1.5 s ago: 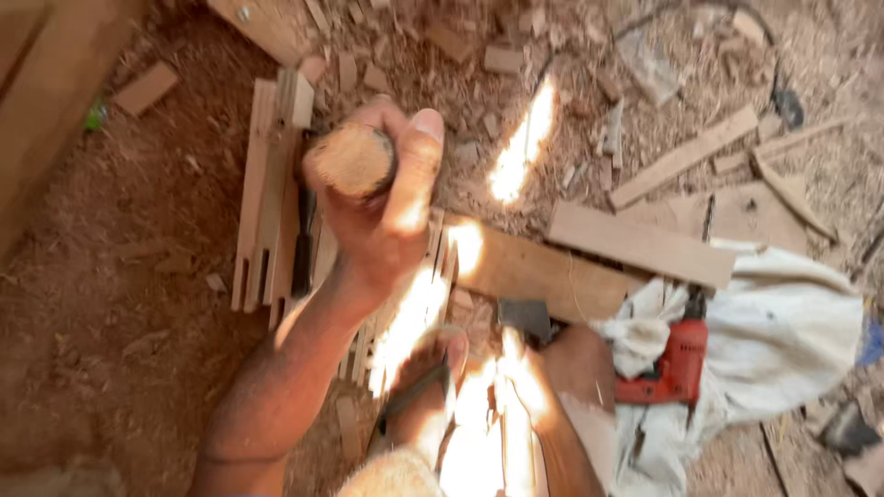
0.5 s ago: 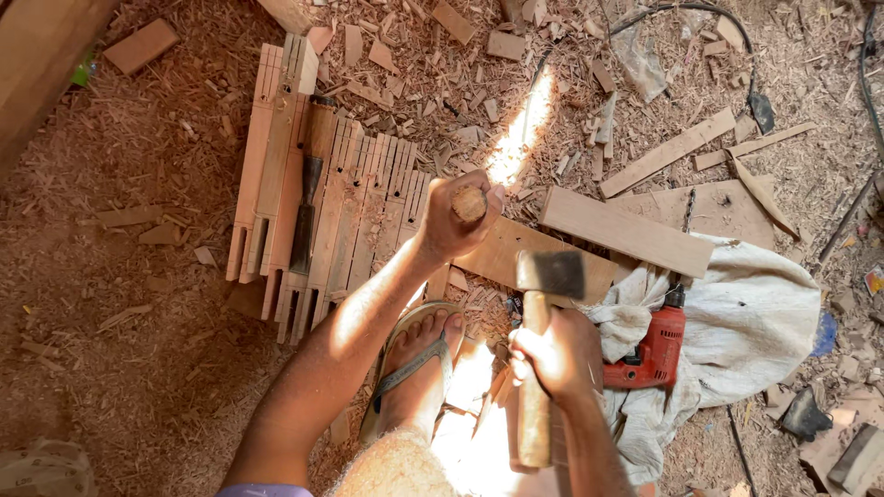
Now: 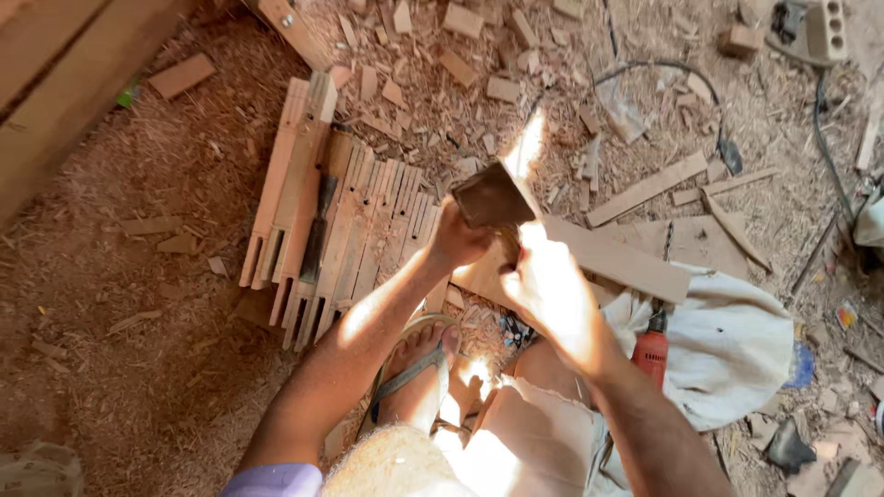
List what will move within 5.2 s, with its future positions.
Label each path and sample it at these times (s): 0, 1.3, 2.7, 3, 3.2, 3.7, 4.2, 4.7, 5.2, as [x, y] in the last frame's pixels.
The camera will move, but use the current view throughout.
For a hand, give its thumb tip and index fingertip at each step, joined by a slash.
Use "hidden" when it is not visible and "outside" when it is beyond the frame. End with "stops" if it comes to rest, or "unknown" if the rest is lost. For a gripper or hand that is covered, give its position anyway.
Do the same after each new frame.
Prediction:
hatchet with wooden handle: [514, 237] [532, 205] [533, 178] [564, 113] [528, 182] [583, 119] [548, 122] [539, 317] [490, 380]
narrow dark-handled chisel: hidden hidden [476, 176] [476, 146] [480, 200] [474, 168] [474, 149] [468, 153] [401, 127]
left hand: [503, 212]/[491, 223] [500, 167]/[499, 169] [498, 165]/[493, 169] [497, 148]/[485, 167] [492, 152]/[487, 146] [494, 170]/[490, 180] [494, 159]/[495, 166] [494, 154]/[491, 163] [442, 129]/[427, 152]
right hand: [538, 260]/[549, 239] [513, 234]/[529, 242] [516, 197]/[531, 203] [531, 160]/[541, 162] [512, 197]/[516, 194] [537, 145]/[552, 165] [516, 160]/[529, 158] [513, 328]/[513, 315] [468, 381]/[467, 382]

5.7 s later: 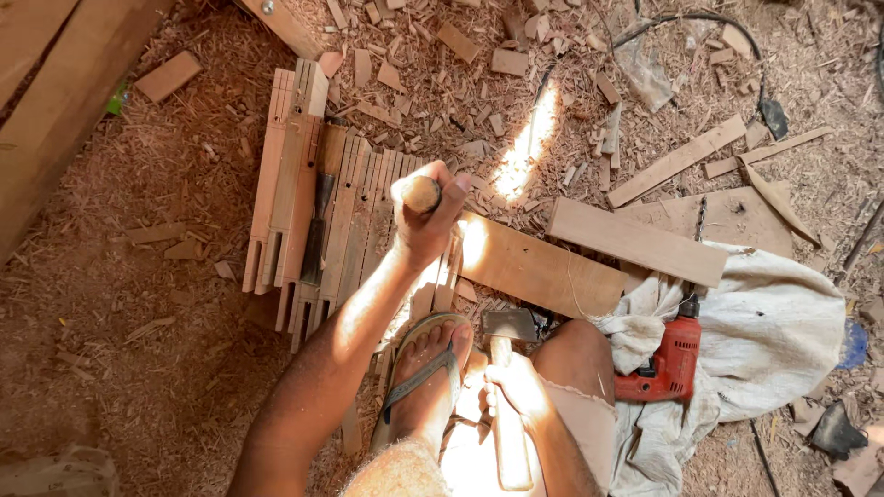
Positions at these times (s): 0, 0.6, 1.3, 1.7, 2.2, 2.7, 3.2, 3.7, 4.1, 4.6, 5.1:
hatchet with wooden handle: [506, 376] [572, 323] [668, 244] [529, 259] [543, 169] [567, 124] [562, 105] [549, 277] [513, 351] [514, 334] [509, 332]
narrow dark-handled chisel: [421, 199] [471, 209] [476, 222] [478, 194] [482, 159] [484, 128] [480, 134] [471, 140] [410, 98] [435, 158] [464, 156]
left hand: [464, 178]/[447, 206] [504, 196]/[487, 212] [502, 233]/[498, 235] [513, 170]/[506, 176] [510, 138]/[505, 152] [504, 130]/[501, 138] [499, 135]/[497, 149] [497, 148]/[489, 154] [465, 75]/[446, 123] [475, 132]/[464, 160] [495, 146]/[486, 164]
right hand: [487, 372]/[491, 370] [540, 332]/[552, 325] [575, 291]/[581, 303] [520, 303]/[535, 287] [526, 196]/[542, 203] [546, 156]/[559, 154] [531, 144]/[543, 144] [527, 283]/[536, 272] [502, 350]/[502, 340] [509, 305]/[502, 306] [511, 304]/[499, 314]

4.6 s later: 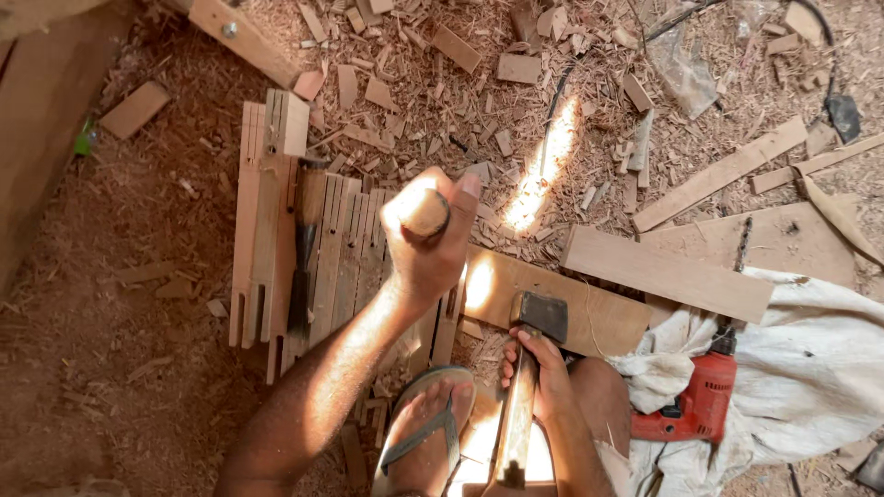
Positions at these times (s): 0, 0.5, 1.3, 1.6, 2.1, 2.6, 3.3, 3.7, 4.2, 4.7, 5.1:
hatchet with wooden handle: [526, 370] [521, 368] [530, 358] [634, 181] [634, 83] [619, 256] [505, 413] [503, 416] [632, 380] [567, 297] [517, 230]
narrow dark-handled chisel: [424, 217] [464, 197] [521, 187] [503, 135] [504, 128] [477, 224] [446, 242] [448, 258] [469, 260] [477, 210] [481, 209]
left hand: [471, 185]/[459, 217] [500, 184]/[489, 206] [539, 180]/[538, 189] [523, 142]/[519, 159] [525, 140]/[525, 150] [499, 208]/[491, 220] [495, 219]/[473, 247] [494, 236]/[473, 260] [508, 241]/[486, 263] [515, 204]/[504, 206] [501, 211]/[509, 202]
right hand: [522, 338]/[514, 338] [524, 337]/[510, 346] [516, 335]/[517, 351] [586, 193]/[591, 192] [579, 75]/[592, 75] [584, 272]/[597, 286] [487, 414]/[492, 415] [486, 412]/[490, 406] [585, 387]/[592, 405] [545, 326]/[580, 334] [511, 267]/[537, 264]

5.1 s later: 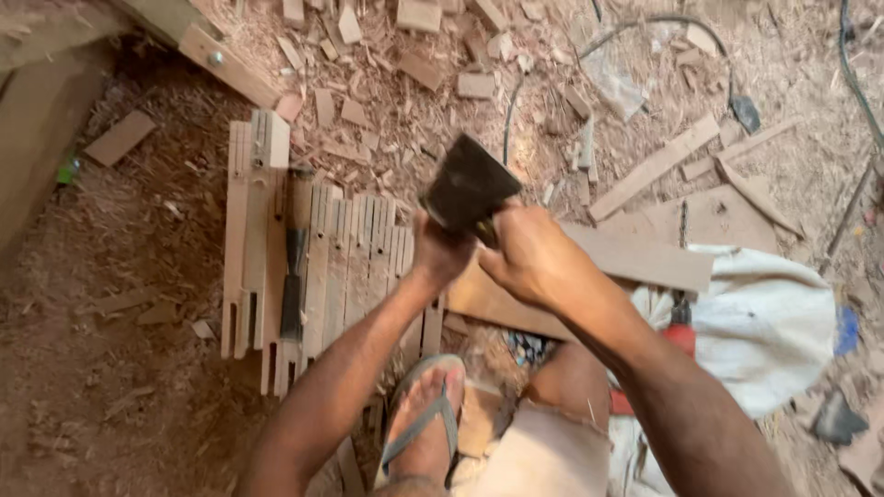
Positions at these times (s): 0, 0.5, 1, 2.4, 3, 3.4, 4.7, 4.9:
hatchet with wooden handle: [486, 214] [488, 185] [496, 182] [514, 419] [504, 399] [506, 397] [531, 383] [566, 361]
narrow dark-handled chisel: [451, 204] [454, 199] [448, 193] [444, 180] [347, 277] [347, 262] [336, 295] [336, 295]
wide chisel with light wooden handle: [296, 248] [296, 248] [296, 248] [296, 248] [296, 248] [296, 248] [448, 268] [464, 278]
left hand: [471, 205]/[477, 196] [474, 187]/[476, 183] [472, 187]/[465, 202] [473, 195]/[471, 211] [373, 258]/[352, 262] [357, 269]/[322, 245] [475, 268]/[463, 279] [486, 280]/[472, 282]
right hand: [484, 246]/[507, 242] [489, 211]/[499, 205] [495, 202]/[515, 204] [496, 418]/[499, 407] [484, 385]/[487, 386] [483, 386]/[488, 387] [507, 373]/[514, 365] [533, 368]/[544, 365]

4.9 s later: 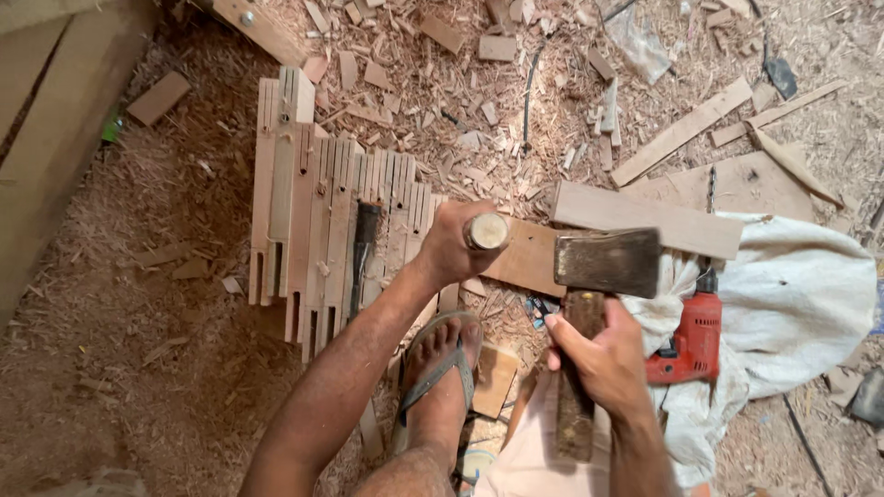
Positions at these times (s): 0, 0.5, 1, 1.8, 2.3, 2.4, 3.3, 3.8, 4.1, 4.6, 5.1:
hatchet with wooden handle: [587, 315] [612, 268] [539, 251] [571, 229] [551, 254] [561, 256] [517, 228] [571, 270] [511, 221] [584, 271] [546, 281]
wide chisel with light wooden handle: [485, 233] [477, 220] [491, 220] [500, 213] [484, 153] [493, 186] [489, 187] [486, 188] [490, 189] [498, 191] [491, 200]
left hand: [507, 234]/[493, 237] [501, 224]/[491, 230] [513, 234]/[507, 224] [525, 218]/[519, 208] [515, 172]/[507, 177] [516, 190]/[505, 193] [503, 222]/[500, 217] [507, 194]/[500, 195] [512, 204]/[507, 202] [513, 195]/[503, 196] [509, 198]/[499, 201]
right hand: [554, 322]/[565, 320] [547, 302]/[545, 286] [498, 271]/[509, 252] [519, 263]/[531, 242] [527, 279]/[554, 280] [533, 284]/[561, 286] [500, 263]/[515, 248] [550, 304]/[557, 308] [508, 249]/[523, 240] [550, 314]/[562, 316] [519, 306]/[530, 317]

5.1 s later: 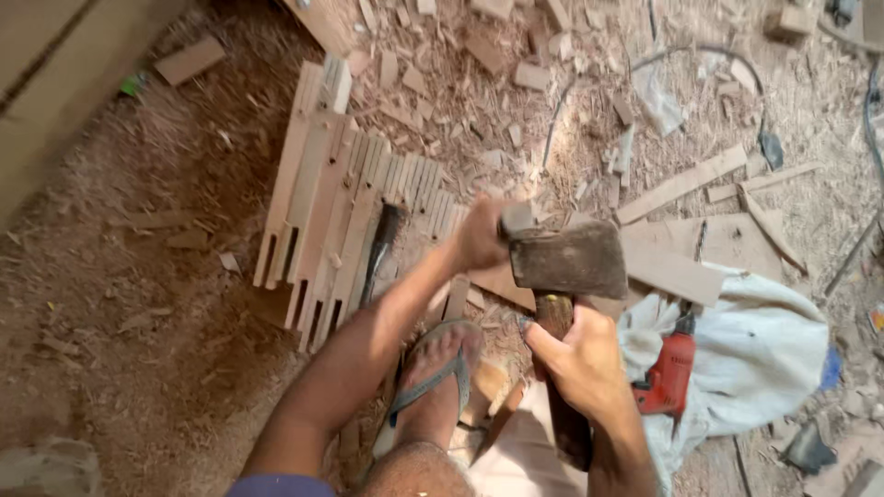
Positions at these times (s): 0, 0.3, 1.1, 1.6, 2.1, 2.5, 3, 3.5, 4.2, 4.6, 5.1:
hatchet with wooden handle: [559, 306] [558, 369] [557, 375] [604, 325] [597, 327] [508, 280] [536, 284] [646, 333] [612, 311] [581, 316] [555, 319]
wide chisel with light wooden handle: [515, 221] [504, 172] [488, 237] [496, 259] [493, 245] [495, 251] [498, 258] [501, 265] [494, 248] [501, 203] [496, 169]
left hand: [532, 222]/[523, 222] [532, 176]/[522, 186] [522, 237]/[509, 241] [525, 264]/[515, 259] [519, 238]/[509, 241] [499, 243]/[505, 244] [515, 273]/[514, 256] [526, 258]/[514, 257] [519, 248]/[510, 252] [527, 198]/[518, 211] [529, 184]/[520, 194]
right hand: [531, 327]/[539, 339] [530, 387]/[529, 377] [531, 388]/[532, 379] [554, 342]/[554, 321] [570, 347]/[575, 322] [515, 323]/[528, 323] [538, 321]/[543, 300] [573, 350]/[580, 341] [555, 325]/[554, 315] [559, 342]/[566, 334] [529, 329]/[535, 336]

